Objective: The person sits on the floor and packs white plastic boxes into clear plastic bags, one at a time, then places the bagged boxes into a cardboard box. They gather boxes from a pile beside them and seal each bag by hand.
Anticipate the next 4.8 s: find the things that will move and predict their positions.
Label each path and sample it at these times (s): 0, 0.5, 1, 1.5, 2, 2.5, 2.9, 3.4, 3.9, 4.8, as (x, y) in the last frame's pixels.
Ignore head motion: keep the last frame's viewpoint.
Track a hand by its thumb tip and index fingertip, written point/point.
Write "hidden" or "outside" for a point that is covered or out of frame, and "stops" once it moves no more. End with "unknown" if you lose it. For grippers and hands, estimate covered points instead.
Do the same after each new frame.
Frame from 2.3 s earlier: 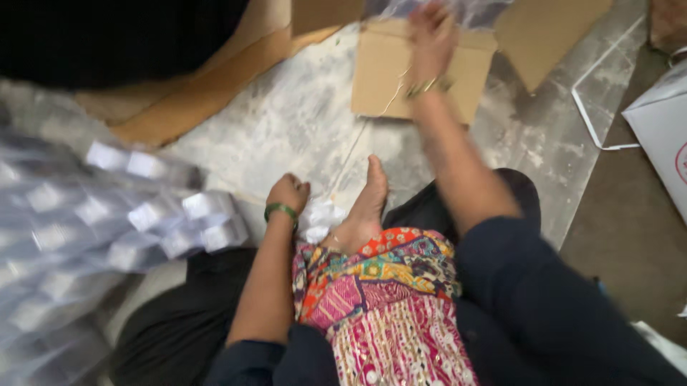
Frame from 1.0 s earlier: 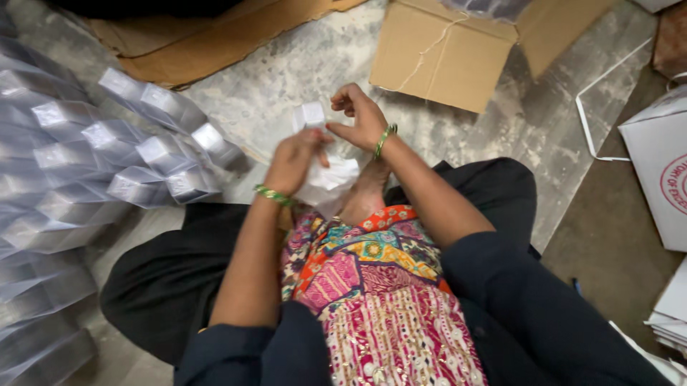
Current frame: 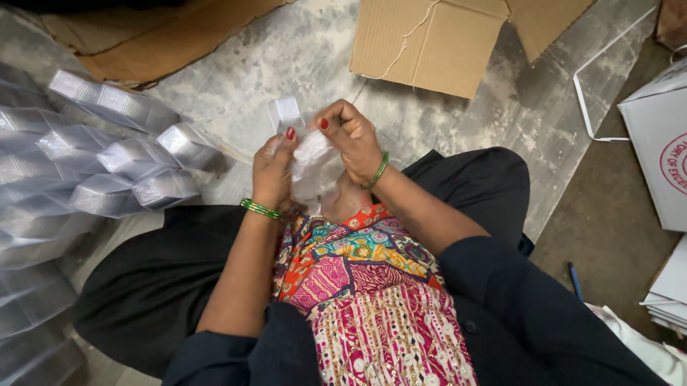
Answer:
stack of clear plastic boxes: (190, 147) (190, 147) (190, 147) (190, 147) (192, 145) (225, 136) (316, 109) (321, 112) (327, 106) (341, 89)
bunch of clear plastic bags: (311, 172) (312, 184) (307, 166) (315, 175) (319, 178) (323, 181) (328, 184) (321, 188) (332, 189) (323, 162)
clear plastic bag: (312, 148) (274, 119) (266, 102) (234, 123) (228, 114) stops
left hand: (292, 135)/(299, 139) (289, 134)/(299, 145) (267, 106)/(265, 107) (278, 127)/(270, 121) (288, 123)/(273, 106) (292, 125)/(278, 107) (294, 132)/(287, 126) (291, 133)/(286, 126) (301, 135)/(294, 124) (310, 118)/(294, 104)
right hand: (323, 124)/(326, 126) (325, 123)/(326, 130) (309, 90)/(303, 86) (298, 71)/(300, 61) (196, 174)/(171, 126) (229, 158)/(218, 114) (320, 139)/(310, 96) (322, 144)/(306, 100) (319, 140)/(334, 88) (354, 118)/(338, 81)

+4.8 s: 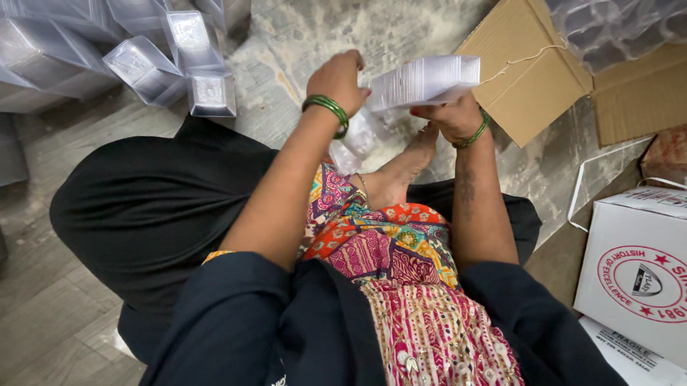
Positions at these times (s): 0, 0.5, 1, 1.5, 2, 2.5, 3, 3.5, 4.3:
stack of clear plastic boxes: (425, 83) (431, 80) (433, 77) (434, 79) (428, 60) (423, 54) (461, 42) (391, 90) (368, 101)
bunch of clear plastic bags: (357, 142) (366, 136) (373, 130) (374, 139) (374, 129) (374, 132) (369, 131) (358, 142) (342, 145)
left hand: (367, 92)/(357, 69) (392, 82)/(391, 64) (390, 85)/(388, 68) (399, 98)/(398, 69) (398, 98)/(396, 56) (397, 92)/(392, 52) (393, 97)/(391, 59) (383, 110)/(384, 67) (364, 124)/(367, 81)
right hand: (415, 115)/(418, 72) (409, 117)/(415, 77) (415, 107)/(442, 49) (417, 99)/(452, 60) (427, 81)/(436, 45) (421, 73)/(428, 45) (460, 60)/(466, 27) (382, 59)/(411, 40) (387, 109)/(397, 84)

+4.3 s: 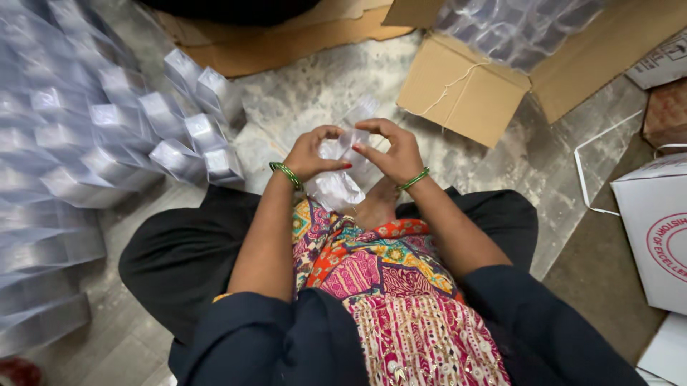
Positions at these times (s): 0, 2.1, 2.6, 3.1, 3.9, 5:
stack of clear plastic boxes: (343, 147) (348, 160) (349, 162) (349, 165) (344, 156) (351, 153)
small clear plastic box: hidden (361, 113) (361, 113) (361, 113) (386, 109) (364, 149)
bunch of clear plastic bags: (336, 188) (332, 200) (332, 201) (332, 203) (327, 193) (325, 194)
left hand: (348, 166)/(343, 134) (347, 181)/(346, 149) (347, 181)/(348, 151) (346, 184)/(347, 151) (344, 176)/(341, 144) (342, 177)/(336, 143)

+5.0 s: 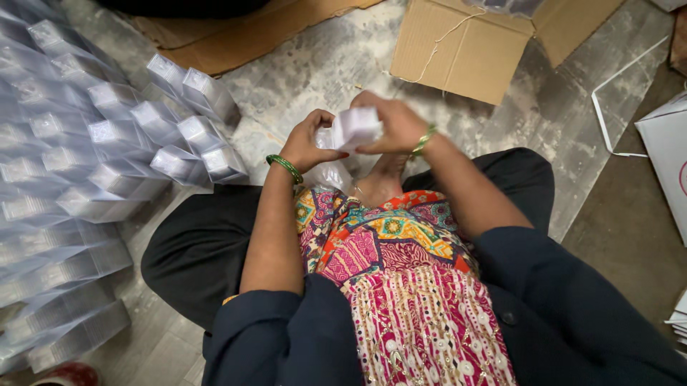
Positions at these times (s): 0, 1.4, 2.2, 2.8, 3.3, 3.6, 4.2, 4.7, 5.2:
small clear plastic box: hidden (305, 38) (384, 69) (356, 117) hidden hidden hidden hidden hidden
bunch of clear plastic bags: (331, 175) (336, 178) (335, 179) (338, 168) (336, 160) (352, 171) (362, 190) (358, 202) (344, 173)
clear plastic bag: hidden hidden hidden hidden hidden (352, 156) (360, 166) (361, 184) (348, 143)
left hand: (345, 156)/(334, 123) (356, 155)/(344, 118) (354, 157)/(342, 122) (349, 146)/(331, 109) (305, 123)/(318, 114) (344, 143)/(338, 116) (341, 147)/(349, 157) (336, 156)/(347, 171) (316, 123)/(314, 124)
right hand: (362, 147)/(358, 104) (305, 88)/(295, 23) (370, 88)/(375, 52) (362, 134)/(346, 102) (395, 126)/(399, 85) (371, 149)/(372, 140) (378, 146)/(382, 152) (389, 174)/(383, 182) (392, 108)/(364, 106)

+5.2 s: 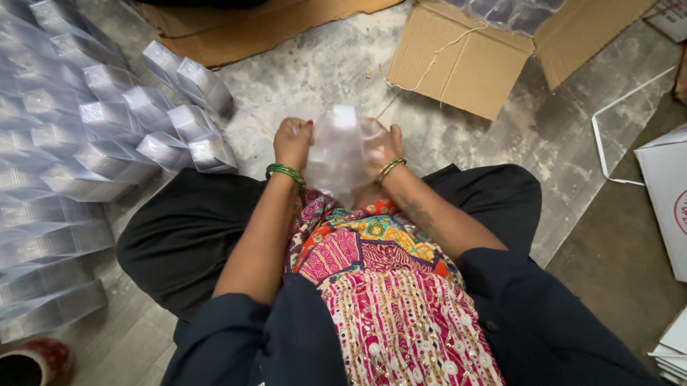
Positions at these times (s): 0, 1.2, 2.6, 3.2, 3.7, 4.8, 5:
stack of clear plastic boxes: (342, 123) (331, 131) (365, 101) outside outside hidden hidden
stack of clear plastic boxes: (204, 86) (204, 86) (204, 86) (204, 86) (204, 86) (260, 80) (325, 96)
bunch of clear plastic bags: (335, 175) (316, 196) (310, 201) (313, 208) (319, 205) (336, 203) (332, 187)
clear plastic bag: (341, 145) (327, 142) (358, 106) outside outside hidden hidden
left hand: (312, 123)/(309, 124) (330, 155)/(317, 110) (327, 166)/(326, 127) (338, 167)/(336, 140) (339, 167)/(340, 143) (344, 173)/(340, 163) (348, 143)/(342, 130)
right hand: (388, 114)/(361, 110) (325, 161)/(324, 136) (338, 148)/(349, 120) outside outside (253, 99)/(262, 58) (323, 113)/(336, 76)

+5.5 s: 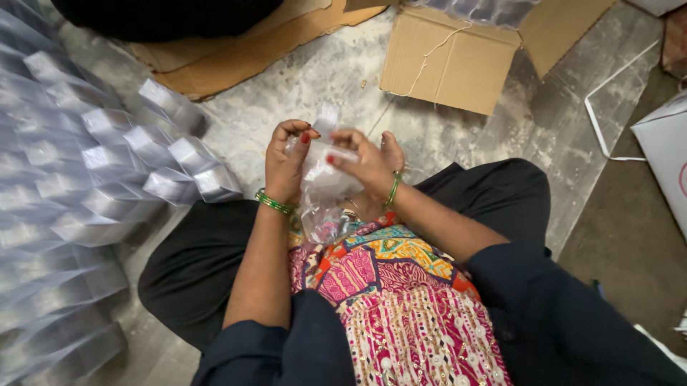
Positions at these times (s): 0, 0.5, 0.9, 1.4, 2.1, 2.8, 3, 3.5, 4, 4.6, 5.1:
stack of clear plastic boxes: (170, 104) (170, 104) (170, 104) (170, 104) (170, 104) (162, 105) (222, 110) (335, 115) (352, 98) (319, 119) (316, 115)
bunch of clear plastic bags: (327, 193) (332, 197) (333, 201) (322, 173) (252, 183) (267, 169) (268, 169) (266, 173) (252, 166) (300, 158) (325, 170)
clear plastic bag: (325, 164) (332, 167) (332, 164) (340, 141) (305, 140) (310, 147) (311, 149) (315, 154) (311, 151) hidden hidden
left hand: (309, 135)/(306, 126) (315, 146)/(317, 150) (313, 145)/(321, 155) (325, 131)/(320, 130) (286, 149)/(278, 150) (310, 154)/(304, 147) (310, 152)/(301, 145) (302, 162)/(291, 153) (297, 150)/(287, 146) (271, 111)/(280, 110) (290, 120)/(292, 111)
right hand: (335, 159)/(337, 140) (337, 141)/(342, 147) (339, 132)/(347, 142) (373, 120)/(369, 115) (310, 121)/(308, 112) (153, 123)/(102, 76) (218, 134)/(177, 96) (324, 139)/(322, 89) (341, 134)/(342, 99) (331, 148)/(327, 102) (329, 138)/(330, 138)

